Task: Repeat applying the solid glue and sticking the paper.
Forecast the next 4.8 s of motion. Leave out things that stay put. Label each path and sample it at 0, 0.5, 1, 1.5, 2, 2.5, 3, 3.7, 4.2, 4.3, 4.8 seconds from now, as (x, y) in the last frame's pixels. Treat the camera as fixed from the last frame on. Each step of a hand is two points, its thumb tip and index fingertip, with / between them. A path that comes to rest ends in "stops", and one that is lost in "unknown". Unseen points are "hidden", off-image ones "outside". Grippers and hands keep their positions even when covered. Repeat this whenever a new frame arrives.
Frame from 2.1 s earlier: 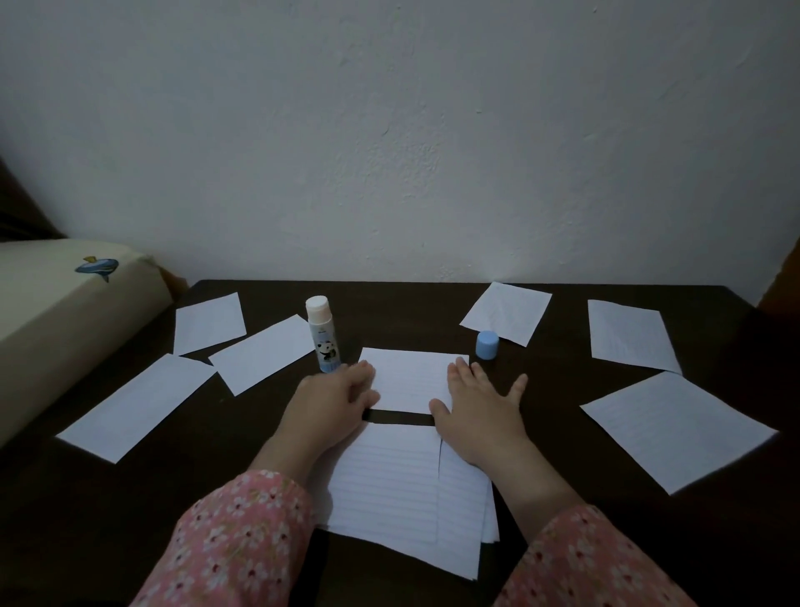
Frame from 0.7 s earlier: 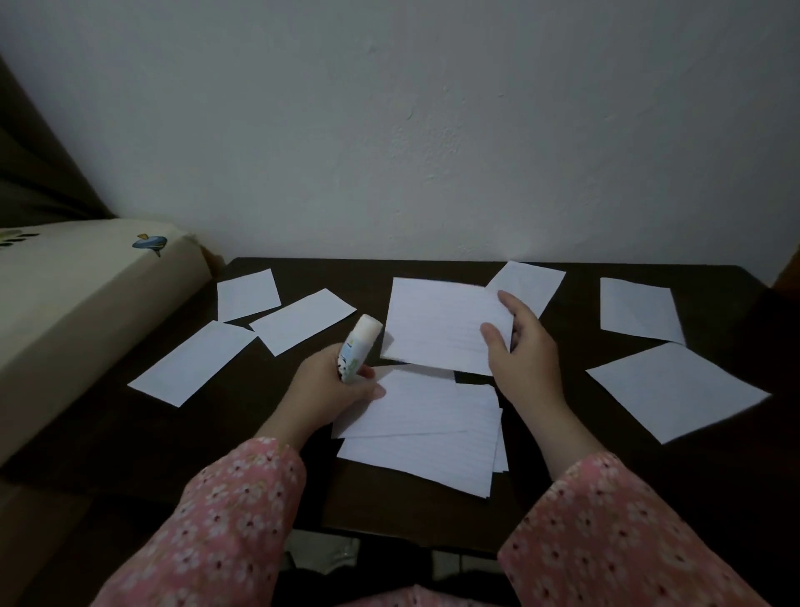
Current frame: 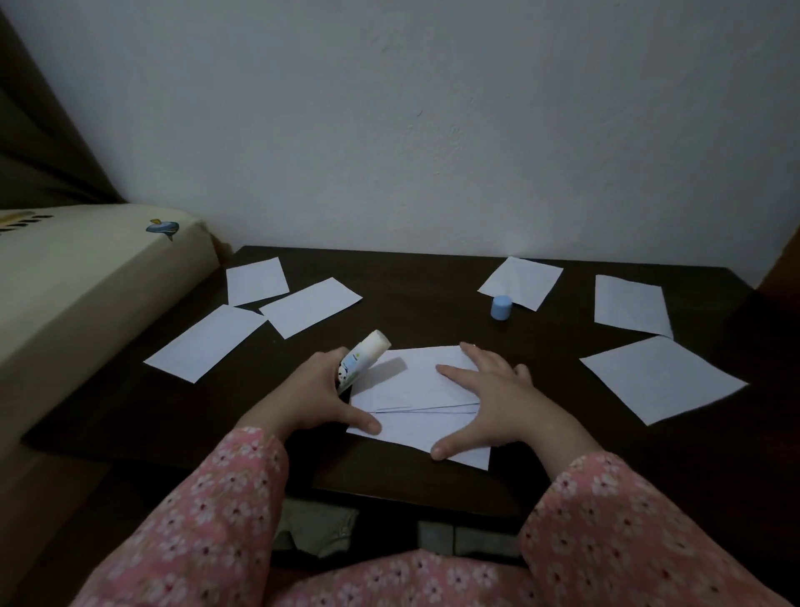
white glue stick with blue base: (360, 359) (346, 342) (300, 298) (360, 307) (362, 304) (380, 275) (404, 294) (429, 301) (401, 291) (391, 288) (358, 281)
small white paper rectangle: (310, 307) (310, 307) (312, 303) (379, 318) (390, 319) (413, 312) stops
left hand: (380, 427)/(363, 368) (381, 383)/(367, 349) (307, 312)/(286, 306) (366, 329)/(351, 305) (369, 325)/(351, 310) (390, 296)/(373, 258) (404, 279)/(405, 284) (435, 309)/(437, 286) (409, 300)/(406, 271) (401, 296)/(397, 269) (368, 286)/(356, 264)
right hand: (435, 452)/(438, 362) (425, 392)/(439, 347) (380, 360)/(384, 330) (383, 367)/(389, 334) (423, 337)/(422, 317) (444, 324)/(443, 306) (435, 335)/(439, 311) stops

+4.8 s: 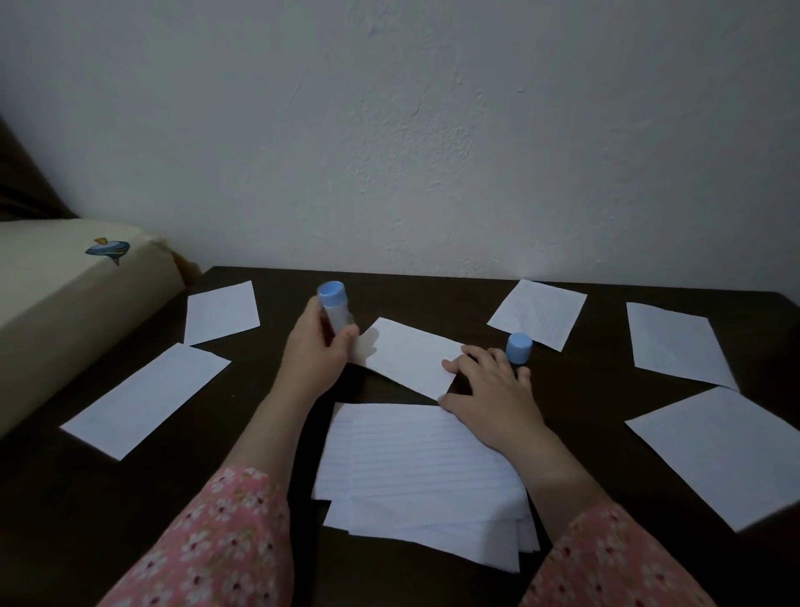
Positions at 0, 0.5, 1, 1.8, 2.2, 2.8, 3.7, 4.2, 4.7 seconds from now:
white glue stick with blue base: (340, 318) (293, 284) (430, 304) (414, 301) (372, 293) (317, 327) (416, 342) (416, 346) (375, 334)
small white paper rectangle: (408, 358) (408, 358) (408, 358) (408, 358) (408, 358) (406, 358) (429, 353) stops
left hand: (353, 324)/(338, 296) (314, 276)/(262, 269) (444, 315)/(427, 290) (426, 318)/(416, 283) (388, 310)/(370, 281) (336, 318)/(291, 314) (434, 354)/(417, 324) (427, 359)/(421, 316) (390, 347)/(375, 304)
right hand: (443, 388)/(441, 356) (441, 381)/(440, 356) (433, 381)/(435, 359) (436, 379)/(440, 355) (435, 378)/(440, 353) (453, 368)/(453, 351) (443, 378)/(439, 370) stops

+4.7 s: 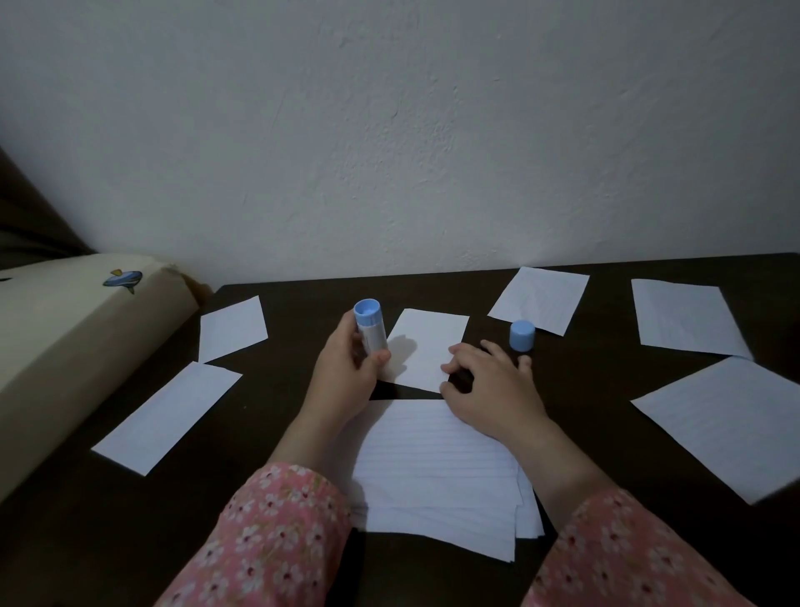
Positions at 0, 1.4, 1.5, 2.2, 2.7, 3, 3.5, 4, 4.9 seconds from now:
white glue stick with blue base: (372, 335) (342, 329) (344, 329) (357, 331) (413, 335) (430, 338) (426, 343) (385, 340) (337, 329)
left hand: (388, 347)/(371, 307) (357, 323)/(326, 308) (359, 324)/(330, 309) (372, 327)/(341, 307) (431, 342)/(412, 312) (446, 347)/(431, 313) (439, 355)/(431, 317) (399, 353)/(392, 316) (355, 340)/(331, 315)
right hand: (445, 375)/(444, 367) (446, 353)/(466, 332) (452, 356)/(472, 340) (429, 368)/(453, 347) (457, 363)/(458, 345) (457, 363)/(454, 353) (462, 370)/(452, 352) stops

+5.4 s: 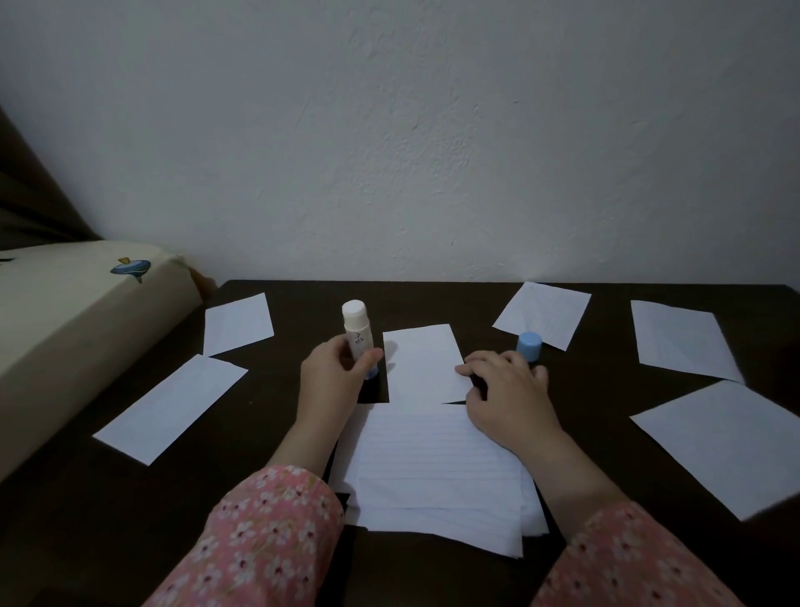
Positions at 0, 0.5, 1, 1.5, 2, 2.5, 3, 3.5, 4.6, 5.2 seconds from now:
small white paper rectangle: (425, 364) (469, 377) (469, 377) (469, 377) (469, 377) (469, 377) (469, 377) hidden hidden hidden
white lined paper piece: (734, 444) (734, 444) (736, 432) (652, 370) (472, 333) (457, 321) (448, 357) (448, 364) (447, 370) (447, 374)
left hand: (378, 348)/(356, 334) (430, 356)/(421, 349) (472, 386)/(448, 359) (475, 390)/(454, 363) (462, 337)/(471, 332) (411, 341)/(419, 345) (407, 358)/(408, 361) (436, 358)/(419, 356) (439, 360)/(440, 337) (435, 360)/(419, 339)
right hand: (474, 382)/(455, 362) (473, 378)/(475, 358) (659, 412)/(696, 388) (629, 357)/(646, 322) (462, 342)/(453, 311) (484, 339)/(495, 319) (482, 355)/(489, 340) (476, 362)/(479, 336) (442, 368)/(440, 340) (444, 374)/(476, 342)

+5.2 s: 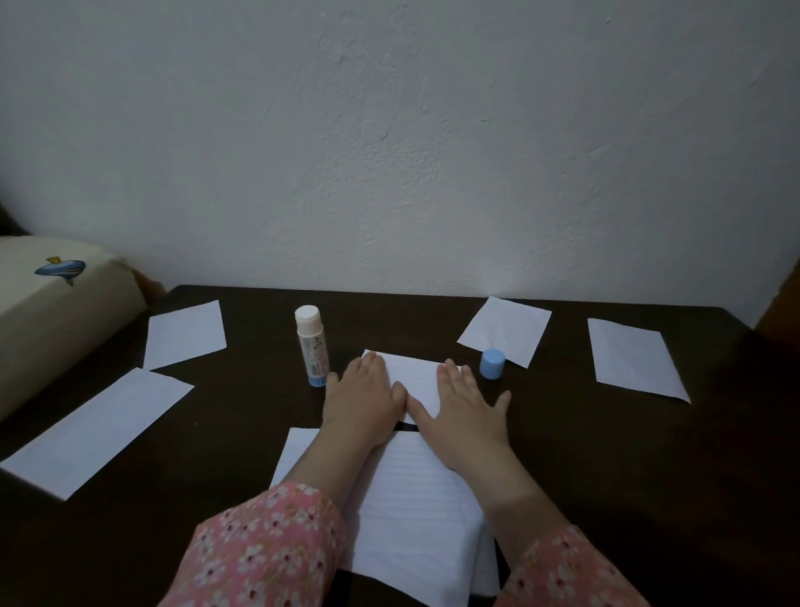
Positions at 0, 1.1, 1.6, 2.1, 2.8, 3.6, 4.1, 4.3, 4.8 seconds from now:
white glue stick with blue base: (312, 347) (312, 347) (312, 347) (312, 344) (309, 415) (266, 430) (119, 402) (150, 398) (291, 376)
white lined paper piece: (410, 388) (410, 388) (410, 388) (408, 394) (417, 374) (387, 467) (404, 483) stops
long white paper rectangle: (99, 431) (99, 431) (99, 431) (99, 431) (99, 431) (99, 431) (84, 429) (131, 418) (293, 398)
left hand: (398, 376)/(382, 354) (415, 403)/(417, 371) (382, 404)/(382, 367) (332, 360)/(296, 331) (331, 485)/(328, 423) (299, 484)/(280, 433) (124, 429)/(98, 437) (158, 422)/(129, 426) (303, 410)/(285, 383)
right hand: (407, 391)/(440, 358) (419, 407)/(426, 368) (426, 409)/(450, 368) (432, 391)/(458, 357) (448, 364)/(463, 328) (425, 449)/(424, 423) (293, 452)/(308, 412) (292, 454)/(310, 416) (303, 453)/(320, 414)

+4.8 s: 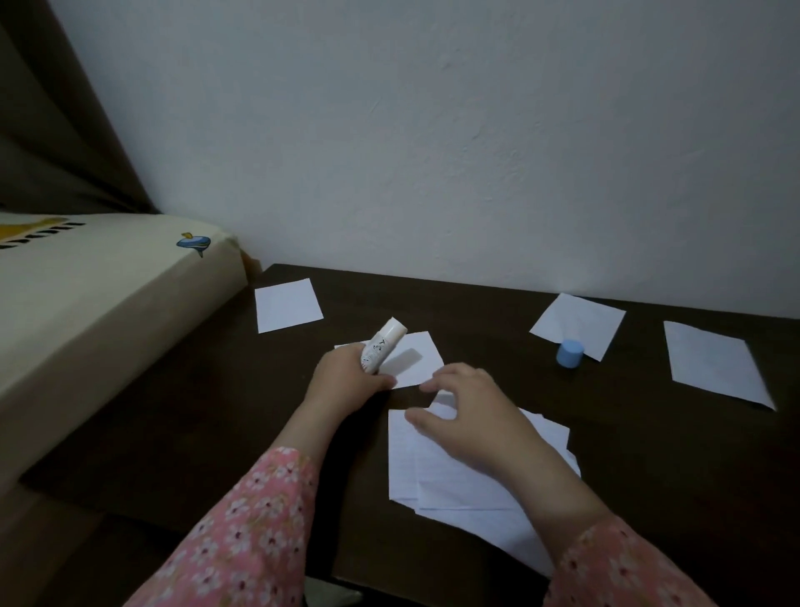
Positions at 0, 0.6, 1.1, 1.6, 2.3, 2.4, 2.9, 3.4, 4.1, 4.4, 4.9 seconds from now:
white glue stick with blue base: (381, 347) (389, 337) (419, 315) (448, 326) (493, 348) (492, 348) (432, 327) (396, 318) (467, 310) (492, 308) (481, 311)
long white paper rectangle: (391, 363) (416, 353) (453, 354) (462, 356) stops
left hand: (394, 376)/(376, 352) (391, 349)/(376, 337) (432, 325)/(411, 304) (461, 324)/(442, 308) (503, 345)/(498, 319) (502, 344)/(499, 318) (443, 328)/(435, 303) (405, 310)/(386, 293) (481, 326)/(460, 287) (503, 324)/(487, 287) (488, 334)/(480, 287)
right hand: (405, 406)/(414, 379) (457, 371)/(459, 350) (486, 370)/(485, 367) (495, 376)/(493, 360) (497, 379)/(491, 371) (495, 378)/(491, 371) (497, 380)/(490, 371) (497, 380)/(491, 370) (493, 376)/(494, 353) stops

